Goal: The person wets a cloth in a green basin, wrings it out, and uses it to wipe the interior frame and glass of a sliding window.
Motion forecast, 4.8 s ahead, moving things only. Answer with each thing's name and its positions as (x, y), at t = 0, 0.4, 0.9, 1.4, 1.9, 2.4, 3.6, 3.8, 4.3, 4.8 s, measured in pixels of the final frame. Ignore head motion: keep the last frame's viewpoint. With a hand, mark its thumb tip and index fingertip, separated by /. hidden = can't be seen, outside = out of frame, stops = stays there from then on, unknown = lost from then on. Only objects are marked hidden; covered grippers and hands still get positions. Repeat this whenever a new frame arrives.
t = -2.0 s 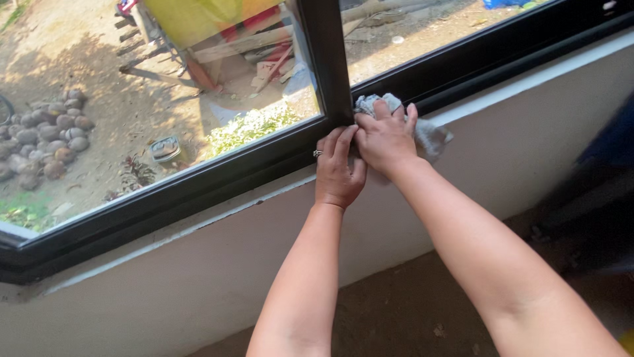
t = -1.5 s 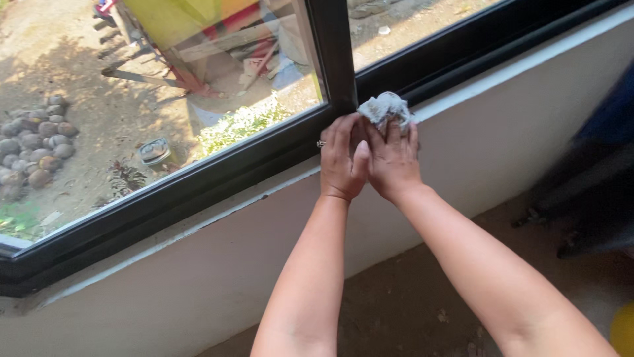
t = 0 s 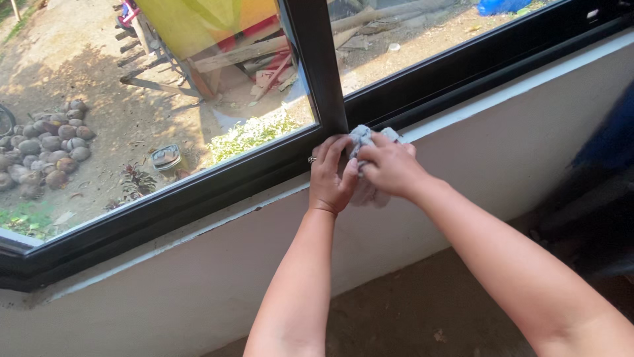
light gray cloth: (371, 159) (364, 166) (316, 145) (293, 151) (270, 165) (280, 169) (312, 164) (304, 164) (306, 162) (324, 157)
left hand: (354, 164)/(349, 141) (343, 152)/(338, 143) (294, 154)/(286, 154) (270, 170)/(263, 162) (238, 197)/(232, 188) (225, 197)/(226, 195) (230, 188)/(228, 194) (233, 187)/(230, 192) stops
right hand: (368, 167)/(364, 161) (363, 139)/(351, 137) (319, 175)/(311, 166) (292, 186)/(288, 173) (266, 198)/(268, 178) (260, 203)/(259, 179) (315, 174)/(315, 155) (285, 187)/(289, 171) (289, 184)/(292, 168) (300, 180)/(300, 166)

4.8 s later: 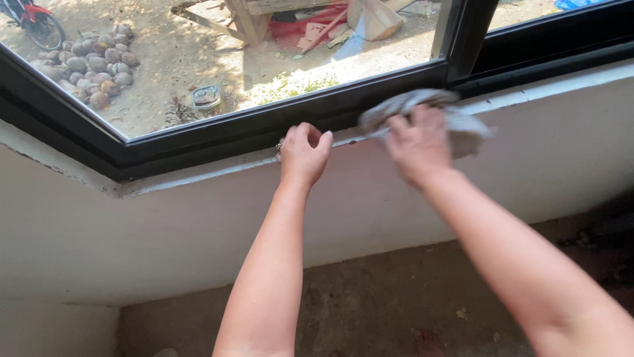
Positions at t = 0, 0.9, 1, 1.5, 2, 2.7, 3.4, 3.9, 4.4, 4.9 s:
light gray cloth: (424, 117) (339, 123) (321, 128) (269, 145) (226, 150) (169, 165) (169, 175) (166, 179) (165, 174) (136, 178)
left hand: (329, 135)/(318, 141) (310, 149)/(301, 138) (299, 146)/(289, 138) (232, 166)/(220, 152) (229, 177)/(215, 152) (185, 196)/(171, 173) (172, 204)/(164, 182) (172, 207)/(159, 183) (161, 194)/(164, 181) (121, 201)/(113, 180)
right hand: (392, 137)/(394, 124) (330, 154)/(325, 139) (314, 160)/(306, 144) (279, 168)/(266, 150) (249, 180)/(226, 163) (207, 187)/(172, 179) (199, 201)/(173, 192) (190, 205)/(172, 195) (181, 204)/(163, 191) (148, 199)/(124, 185)

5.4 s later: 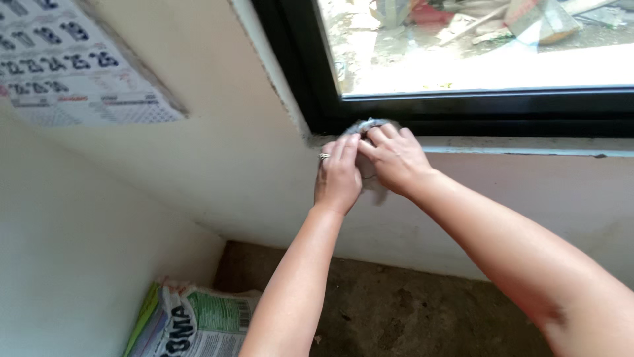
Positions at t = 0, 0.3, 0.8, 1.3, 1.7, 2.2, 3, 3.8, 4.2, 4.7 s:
light gray cloth: (369, 137) (404, 143) (458, 158) (506, 157) (580, 151) outside outside outside outside outside
left hand: (348, 162)/(356, 137) (385, 163)/(388, 140) (426, 171)/(451, 140) (478, 169)/(494, 146) (538, 178)/(548, 159) (555, 182)/(576, 158) outside outside outside outside
right hand: (376, 162)/(355, 142) (412, 171)/(390, 147) (487, 170)/(459, 145) (507, 169)/(505, 148) (542, 183)/(548, 149) (633, 182)/outside outside outside outside outside

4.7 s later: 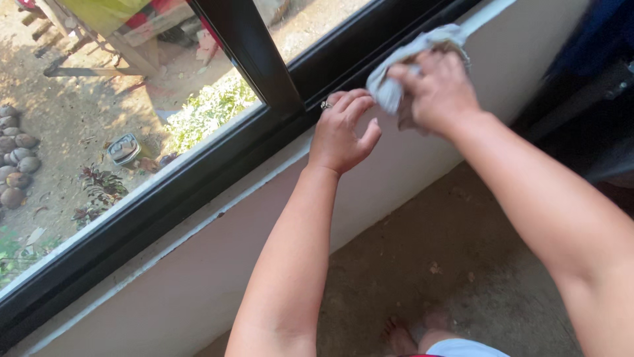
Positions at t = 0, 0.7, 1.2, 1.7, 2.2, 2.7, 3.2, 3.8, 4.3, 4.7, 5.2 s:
light gray cloth: (414, 69) (421, 82) (473, 45) (491, 32) (506, 22) outside outside (513, 0) (475, 36) (433, 52) (399, 87)
left hand: (373, 124)/(371, 105) (370, 129)/(366, 114) (455, 88)/(450, 65) (469, 70)/(463, 40) (467, 65)/(459, 33) (467, 60)/(459, 35) (467, 54)/(460, 31) (460, 55)/(452, 32) (450, 78)/(446, 51) (407, 105)/(402, 76) (340, 157)/(332, 137)
right hand: (415, 98)/(393, 75) (411, 92)/(396, 77) (478, 41)/(466, 18) (470, 36)/(464, 24) (498, 27)/(498, 5) outside outside (483, 27)/(479, 3) (451, 47)/(449, 26) (407, 76)/(401, 56) (389, 95)/(373, 81)

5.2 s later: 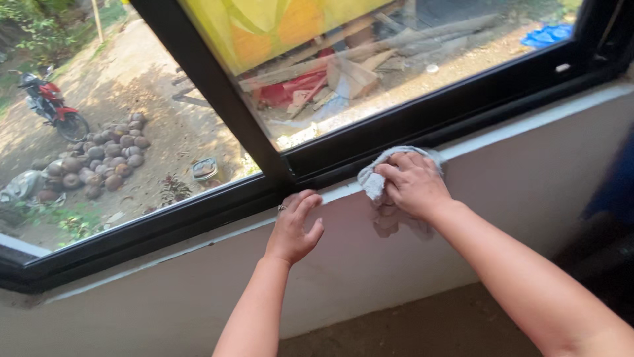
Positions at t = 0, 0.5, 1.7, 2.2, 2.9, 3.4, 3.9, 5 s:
light gray cloth: (394, 180) (362, 184) (350, 175) (381, 152) (400, 151) (365, 167) (368, 178) (405, 187)
left hand: (320, 221)/(319, 202) (304, 196)/(303, 186) (313, 190)/(313, 183) (310, 188)/(312, 183) (309, 190)/(311, 184) (306, 192)/(307, 185) (310, 194)/(309, 187) (341, 211)/(337, 200)
right hand: (382, 184)/(374, 168) (350, 185)/(345, 170) (335, 155)/(337, 147) (377, 147)/(370, 127) (403, 142)/(394, 125) (358, 184)/(338, 169) (342, 205)/(321, 186) (437, 189)/(412, 162)

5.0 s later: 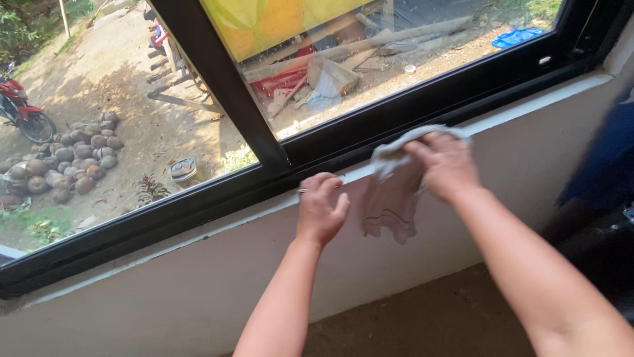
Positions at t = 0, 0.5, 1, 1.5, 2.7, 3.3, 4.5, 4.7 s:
light gray cloth: (402, 171) (465, 157) (469, 154) (485, 140) (508, 134) (508, 135) (500, 136) (490, 144)
left hand: (344, 196)/(340, 186) (402, 191)/(401, 165) (401, 181)/(398, 165) (399, 181)/(395, 163) (398, 182)/(393, 160) (399, 184)/(392, 159) (394, 191)/(390, 166) (394, 190)/(391, 165)
right hand: (433, 170)/(408, 146) (481, 155)/(463, 128) (485, 147)/(472, 119) (486, 141)/(479, 108) (528, 133)/(518, 99) (498, 157)/(490, 118) (484, 154)/(483, 126) (506, 145)/(499, 116)

